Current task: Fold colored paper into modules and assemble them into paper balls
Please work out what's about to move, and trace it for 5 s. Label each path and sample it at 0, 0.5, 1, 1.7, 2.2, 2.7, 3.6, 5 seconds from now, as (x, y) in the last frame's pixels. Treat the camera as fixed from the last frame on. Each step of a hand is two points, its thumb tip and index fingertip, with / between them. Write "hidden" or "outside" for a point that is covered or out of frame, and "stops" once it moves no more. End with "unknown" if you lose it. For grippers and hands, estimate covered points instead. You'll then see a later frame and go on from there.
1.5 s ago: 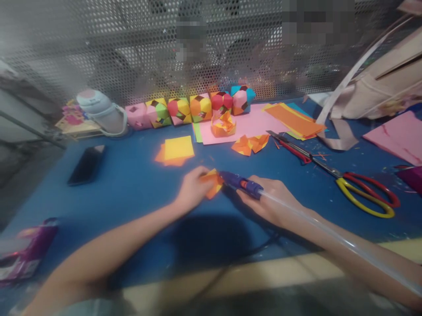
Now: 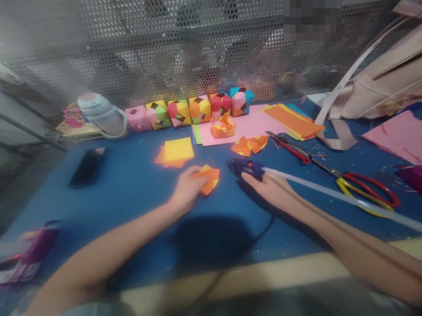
folded orange and yellow paper module: (208, 179) (213, 186) (224, 202) (229, 205) (229, 208) (230, 209) (226, 197) (226, 201)
left hand: (211, 179)/(206, 176) (215, 186)/(210, 182) (223, 200)/(223, 196) (222, 193)/(222, 196) (227, 194)/(225, 197) (227, 198)/(227, 199) (222, 188)/(222, 192) (222, 188)/(222, 193)
right hand: (244, 174)/(242, 171) (255, 195)/(281, 204) (232, 195)/(233, 195) (237, 197)/(234, 197) (240, 196)/(235, 202) (235, 195)/(234, 202) (231, 196)/(232, 197) (233, 193)/(230, 199)

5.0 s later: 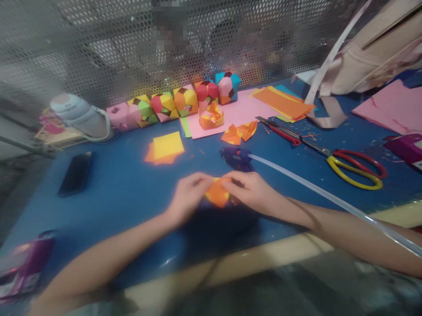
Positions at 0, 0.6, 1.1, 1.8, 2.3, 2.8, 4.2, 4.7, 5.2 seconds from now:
dark blue hot glue gun: (237, 157) (237, 157) (237, 157) (237, 157) (236, 159) (236, 160) (121, 165) (118, 164) (116, 163)
folded orange and yellow paper module: (218, 192) (221, 194) (222, 194) (219, 194) (194, 147) (201, 136) (204, 142) stops
left hand: (213, 180)/(214, 185) (220, 186)/(219, 190) (217, 186)/(218, 188) (216, 186)/(215, 187) (196, 146)/(194, 143) (197, 140)/(196, 136) (167, 245)/(165, 237) (108, 251)/(104, 250) (111, 169)/(106, 164)
right hand: (223, 184)/(222, 190) (226, 183)/(233, 197) (224, 190)/(227, 199) (234, 191)/(222, 194) (253, 175)/(253, 166) (238, 173)/(237, 168) (115, 179)/(127, 180) (107, 177)/(125, 177) (112, 175)/(124, 174)

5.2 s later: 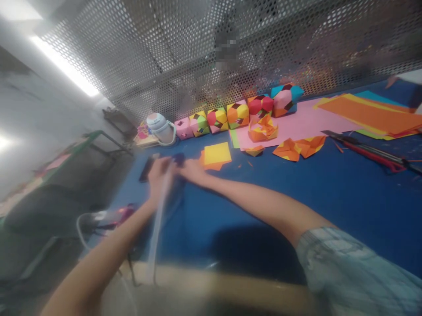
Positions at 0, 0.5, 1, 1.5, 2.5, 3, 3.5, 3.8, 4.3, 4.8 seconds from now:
orange square paper sheet: hidden hidden hidden hidden hidden hidden hidden (202, 162) (217, 164) (215, 158)
right hand: (174, 170)/(180, 171) (174, 170)/(179, 170) (177, 170)/(179, 171) (175, 180)/(173, 180) (178, 178)/(173, 178) (167, 169)/(169, 171) (180, 171)/(178, 170) (216, 168)/(217, 163) (225, 155)/(227, 162) (226, 151)/(225, 159)

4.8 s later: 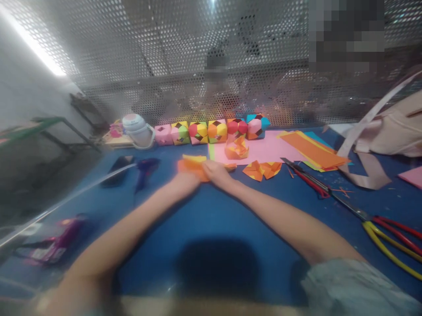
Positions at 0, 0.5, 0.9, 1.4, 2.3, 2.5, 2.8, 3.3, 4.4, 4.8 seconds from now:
orange square paper sheet: (191, 170) (232, 204) (245, 210) (245, 201) (242, 197) stops
left hand: (196, 181)/(196, 186) (218, 199)/(224, 198) (229, 212)/(236, 210) (229, 181)/(234, 178) (227, 185)/(232, 189) (227, 186)/(231, 191) (225, 186)/(228, 190) (224, 185)/(226, 190) (222, 184)/(226, 188) (218, 182)/(225, 184)
right hand: (203, 165)/(201, 172) (217, 176)/(212, 177) (250, 194)/(246, 183) (256, 187)/(251, 178) (255, 198)/(248, 202) (250, 201)/(247, 204) (248, 206)/(243, 209) (250, 208)/(244, 210) (248, 210)/(243, 211) (247, 209)/(248, 216)

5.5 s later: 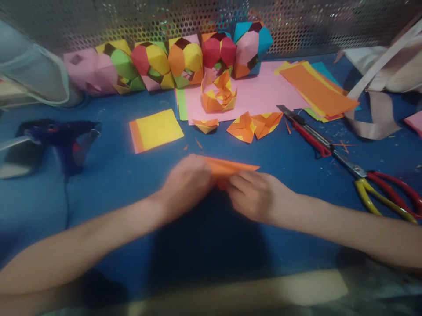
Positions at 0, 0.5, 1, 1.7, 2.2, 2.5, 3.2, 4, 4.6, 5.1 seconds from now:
orange square paper sheet: (223, 169) (225, 166) (216, 163) (215, 162) (221, 164) (223, 171) (227, 168) (227, 171) (225, 182) (224, 182)
left hand: (215, 176)/(203, 179) (219, 186)/(221, 187) (216, 185)/(225, 177) (214, 184)/(230, 175) (216, 182)/(221, 173) (220, 183)/(208, 174) (209, 162)/(209, 166) (204, 163)/(207, 163) (202, 165)/(204, 172) (203, 165)/(204, 173)
right hand: (231, 190)/(234, 196) (231, 186)/(236, 194) (234, 177)/(223, 174) (242, 178)/(234, 173) (229, 187)/(222, 170) (224, 190)/(235, 165) (233, 160)/(231, 142) (233, 161)/(231, 149) (238, 177)/(228, 178) (239, 190)/(233, 192)

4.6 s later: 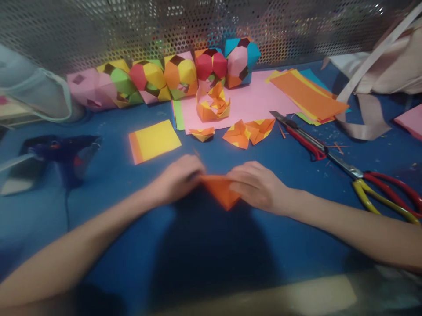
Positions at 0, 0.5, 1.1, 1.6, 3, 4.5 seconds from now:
left hand: (200, 173)/(203, 180) (201, 174)/(203, 180) (203, 176)/(201, 180) (200, 176)/(200, 180) (201, 176)/(201, 180) (214, 202)/(217, 192)
right hand: (235, 184)/(226, 185) (237, 197)/(232, 198) (241, 197)/(236, 198) (242, 198)/(236, 199) (238, 206)/(235, 206) (235, 207)/(243, 212)

